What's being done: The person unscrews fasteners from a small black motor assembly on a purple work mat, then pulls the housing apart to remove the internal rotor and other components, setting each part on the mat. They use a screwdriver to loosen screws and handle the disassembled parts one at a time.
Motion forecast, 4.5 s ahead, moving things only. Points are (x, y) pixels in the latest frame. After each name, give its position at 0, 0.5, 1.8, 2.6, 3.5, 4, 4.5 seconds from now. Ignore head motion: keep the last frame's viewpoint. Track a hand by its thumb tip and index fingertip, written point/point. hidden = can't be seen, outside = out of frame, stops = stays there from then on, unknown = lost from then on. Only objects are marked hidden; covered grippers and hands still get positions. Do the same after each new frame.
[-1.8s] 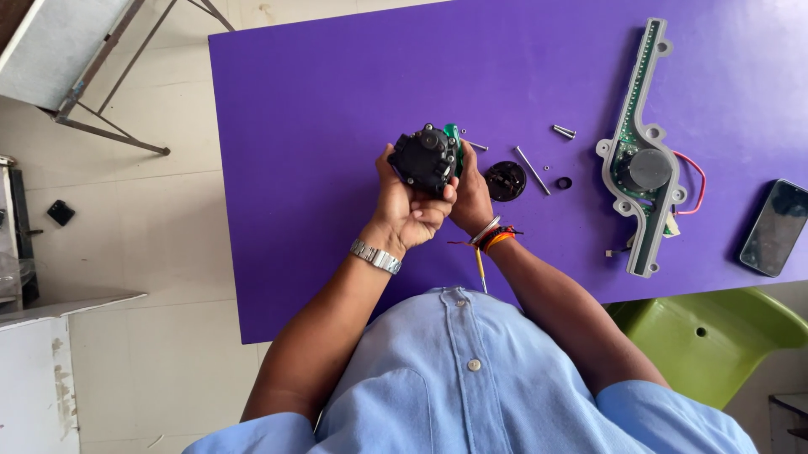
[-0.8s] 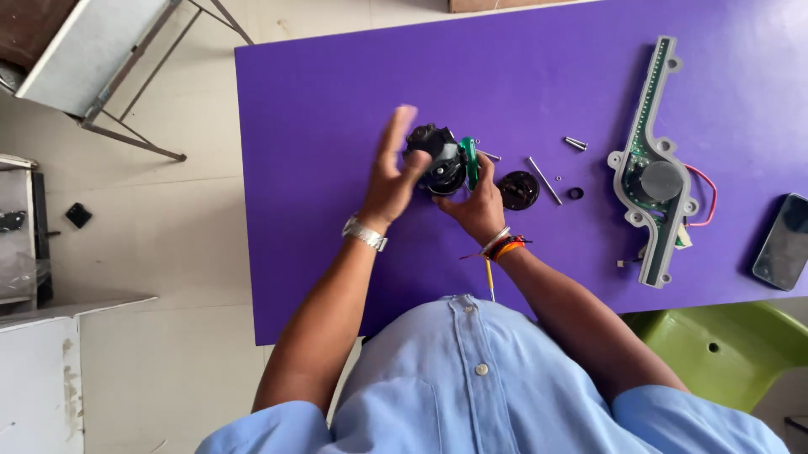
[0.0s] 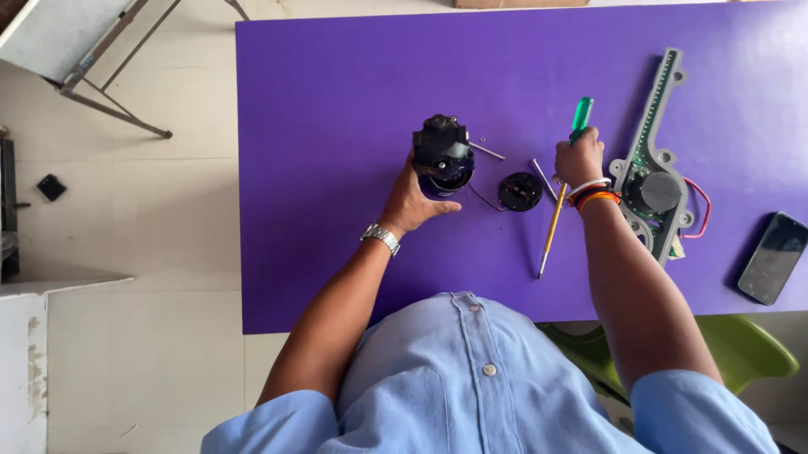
black cylindrical motor assembly: (442, 155) (435, 151) (437, 164) (448, 168) (450, 197) (434, 192) (452, 175)
green-handled screwdriver with yellow shaft: (564, 187) (534, 192) stops
left hand: (462, 211)/(423, 136) (467, 196)/(446, 165) (457, 192)/(435, 149) (457, 201)/(440, 155) (456, 225)/(453, 179) (452, 205)/(443, 177) (451, 209)/(444, 170)
right hand: (563, 144)/(582, 138) (464, 126)/(496, 76) (429, 193)/(434, 142) (462, 146)/(459, 107) (460, 223)/(431, 176) (422, 213)/(446, 164) (446, 192)/(455, 144)

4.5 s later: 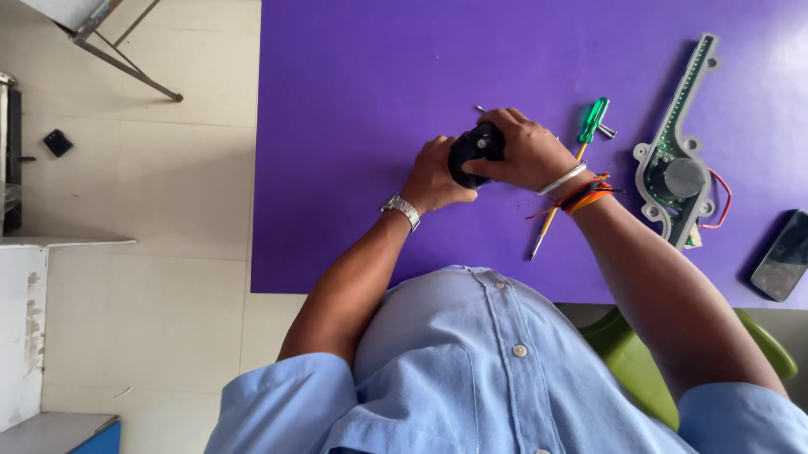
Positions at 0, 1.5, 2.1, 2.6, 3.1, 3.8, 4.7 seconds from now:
black cylindrical motor assembly: (475, 154) (500, 188) (498, 173) (503, 165) (520, 187) (514, 156) (538, 170)
left hand: (469, 190)/(465, 149) (476, 224)/(472, 172) (490, 214)/(482, 172) (493, 205)/(519, 180) (489, 228)/(544, 214) (521, 206)/(492, 165) (524, 220)/(500, 160)
right hand: (469, 170)/(481, 120) (522, 178)/(524, 128) (518, 124)/(503, 133) (513, 110)/(500, 89) (565, 122)/(511, 95) (525, 104)/(539, 93) (559, 141)/(555, 107)

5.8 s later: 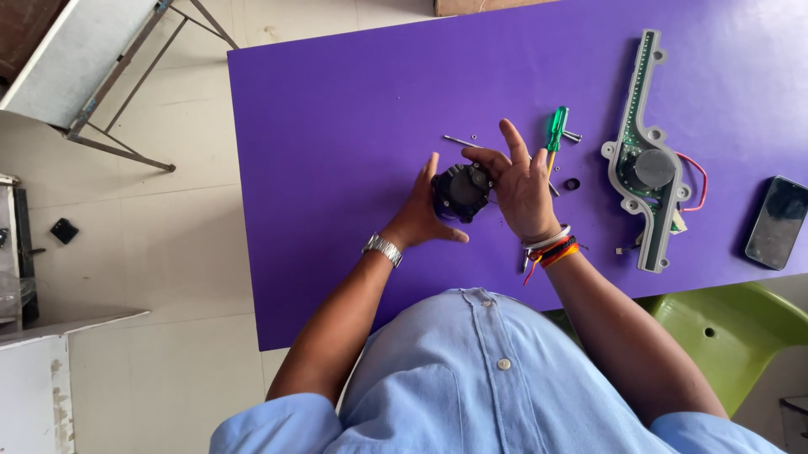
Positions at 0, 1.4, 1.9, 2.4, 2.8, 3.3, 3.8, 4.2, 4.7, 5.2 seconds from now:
green-handled screwdriver with yellow shaft: (549, 169) (535, 183) (586, 127) (646, 120) (641, 131) (627, 114) (603, 105) (592, 99) (571, 103) (522, 104)
left hand: (464, 241)/(441, 160) (471, 212)/(472, 152) (472, 212)/(474, 146) (478, 230)/(474, 143) (478, 223)/(463, 136) (472, 219)/(471, 152) (472, 217)/(479, 161) (472, 218)/(478, 161) (471, 214)/(471, 148) (464, 216)/(470, 161)
right hand: (547, 150)/(501, 121) (533, 151)/(548, 164) (598, 100)/(604, 87) (688, 105)/(720, 69) (676, 124)/(695, 101) (665, 96)/(711, 70) (633, 91)/(701, 48) (613, 90)/(676, 46) (585, 97)/(688, 60) outside

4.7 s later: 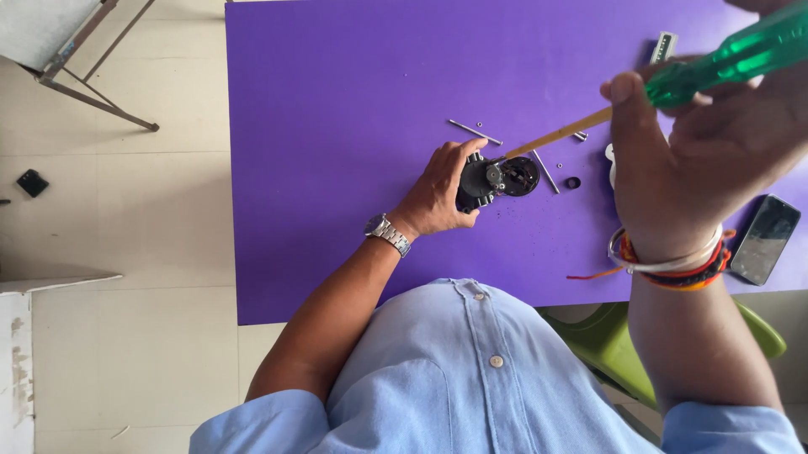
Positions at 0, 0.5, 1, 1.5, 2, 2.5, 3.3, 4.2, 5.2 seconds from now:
green-handled screwdriver with yellow shaft: (619, 110) (567, 107) (562, 53) (588, 55) (619, 66) (597, 72) (560, 109) (587, 104) (543, 58)
left hand: (477, 210)/(485, 142) (468, 212)/(483, 155) (469, 212)/(478, 157) (469, 209)/(476, 156) (471, 214)/(475, 160) (476, 211)/(467, 154) (472, 214)/(465, 158) (476, 207)/(475, 152) (476, 206)/(476, 149)
right hand: (628, 103)/(758, 77) outside outside outside outside outside outside/(626, 67) outside (508, 99)/(526, 86)

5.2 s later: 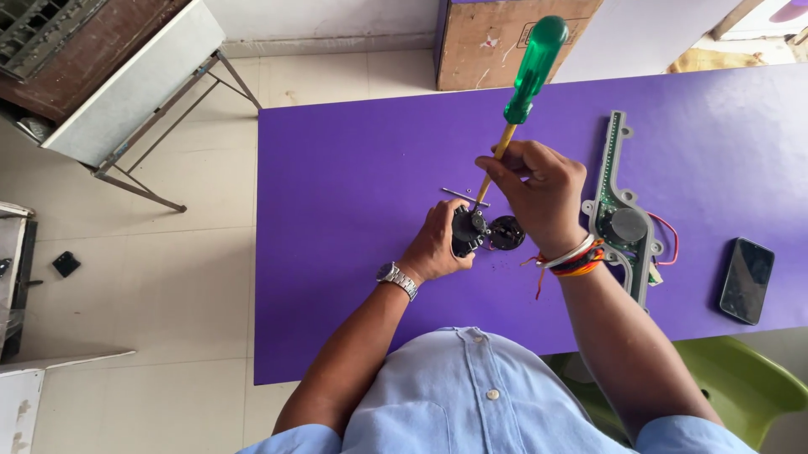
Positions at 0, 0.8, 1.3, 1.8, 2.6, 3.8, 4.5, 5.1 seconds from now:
green-handled screwdriver with yellow shaft: (509, 131) (509, 159) (510, 141) (532, 126) (572, 141) (562, 117) (584, 115) (481, 169)
tiny screw: hidden hidden hidden hidden hidden (476, 206) (485, 187) (485, 187)
right hand: (484, 163)/(497, 153) (489, 180)/(490, 162) (492, 174)/(499, 146) (498, 170)/(509, 130) (511, 163)/(517, 131) (503, 166)/(511, 142) (524, 166)/(532, 139) (476, 213)/(486, 211)

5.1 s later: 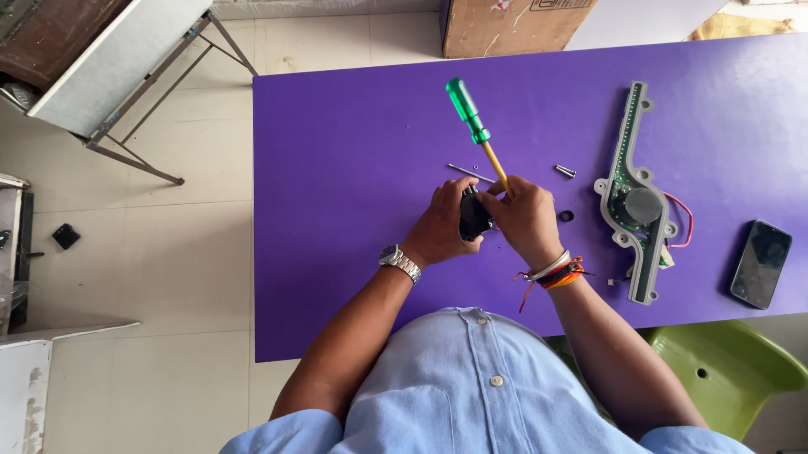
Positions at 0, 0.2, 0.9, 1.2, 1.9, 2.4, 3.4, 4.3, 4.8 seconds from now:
green-handled screwdriver with yellow shaft: (487, 148) (484, 147) (512, 125) (503, 131) (642, 122) (616, 127) (611, 149) (593, 188) (581, 198)
right hand: (482, 195)/(492, 193) (485, 195)/(494, 194) (503, 157)/(506, 157) (495, 161)/(503, 162) (623, 154)/(572, 165) (598, 158)/(550, 169) (566, 171)/(653, 71) (782, 135)/(671, 168) (764, 121)/(699, 175)

